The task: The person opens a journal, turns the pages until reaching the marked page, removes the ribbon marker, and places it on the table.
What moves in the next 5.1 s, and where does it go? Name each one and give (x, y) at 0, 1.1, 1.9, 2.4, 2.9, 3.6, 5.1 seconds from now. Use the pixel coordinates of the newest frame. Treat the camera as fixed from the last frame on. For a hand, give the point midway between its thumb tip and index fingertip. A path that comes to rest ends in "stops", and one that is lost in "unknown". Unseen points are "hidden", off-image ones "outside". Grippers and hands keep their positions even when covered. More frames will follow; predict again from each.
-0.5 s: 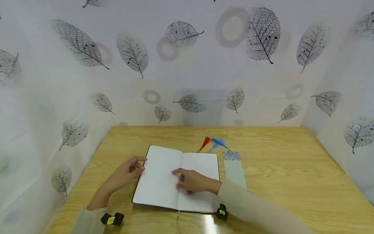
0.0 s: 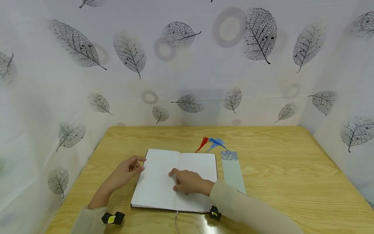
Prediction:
left hand: (145, 165) (161, 180) (159, 180) (159, 180) (157, 181) (157, 181) (144, 180)
right hand: (170, 183) (184, 167) (208, 157) (210, 156) (213, 156) (213, 162) (182, 173)

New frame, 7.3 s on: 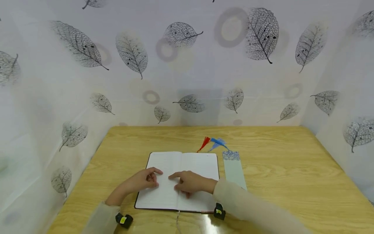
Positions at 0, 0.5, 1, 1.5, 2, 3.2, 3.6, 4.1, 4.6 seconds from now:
left hand: (160, 180) (160, 182) (160, 182) (160, 182) (160, 182) (160, 182) (160, 182) (155, 182) (148, 181)
right hand: (171, 183) (196, 158) (209, 156) (210, 156) (210, 156) (214, 158) (215, 163) (208, 165) (195, 169)

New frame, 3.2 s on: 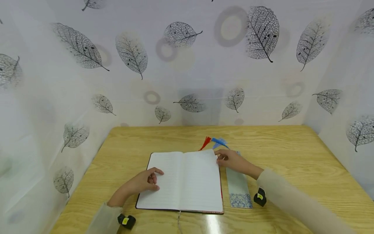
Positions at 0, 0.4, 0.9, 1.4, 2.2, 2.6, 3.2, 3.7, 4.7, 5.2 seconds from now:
left hand: (161, 182) (161, 182) (156, 182) (148, 181) (145, 174) (143, 168) (151, 169) (158, 178) (159, 182) (159, 182)
right hand: (215, 158) (215, 163) (208, 165) (195, 169) (181, 175) (177, 179) (174, 180) (174, 180) (207, 156) (210, 156)

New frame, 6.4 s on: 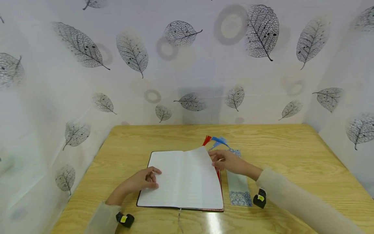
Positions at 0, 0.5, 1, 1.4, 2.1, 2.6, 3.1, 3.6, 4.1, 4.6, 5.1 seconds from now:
red bookmark with gold ends and tassel: (218, 173) (218, 173) (218, 173) (218, 173) (218, 173) (218, 173) (218, 173) (218, 173) (218, 173) (210, 178) (214, 179)
left hand: (159, 180) (159, 180) (157, 180) (152, 180) (139, 176) (139, 167) (155, 172) (159, 179) stops
right hand: (210, 159) (209, 165) (205, 166) (198, 170) (178, 176) (172, 183) (171, 185) (170, 184) (191, 162) (210, 156) (214, 158)

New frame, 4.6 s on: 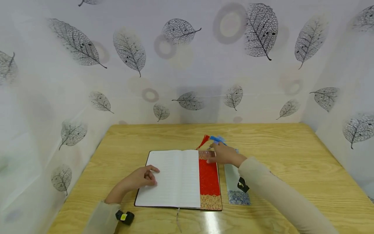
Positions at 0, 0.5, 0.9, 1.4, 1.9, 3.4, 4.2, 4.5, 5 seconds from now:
red bookmark with gold ends and tassel: (209, 179) (213, 179) (215, 179) (216, 178) (226, 160) (255, 176) stops
right hand: (208, 155) (213, 157) (215, 158) (216, 155) (234, 138) (252, 154) (240, 147) (225, 149) (208, 155)

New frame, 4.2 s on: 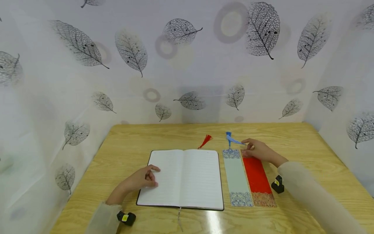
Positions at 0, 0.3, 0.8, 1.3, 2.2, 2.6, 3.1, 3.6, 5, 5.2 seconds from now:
left hand: (158, 178) (158, 179) (158, 179) (158, 179) (158, 179) (158, 179) (158, 179) (158, 179) (152, 180) (149, 183)
right hand: (242, 147) (227, 148) (210, 154) (210, 155) (210, 155) (208, 154) (210, 154) (213, 157) (200, 173) (196, 171)

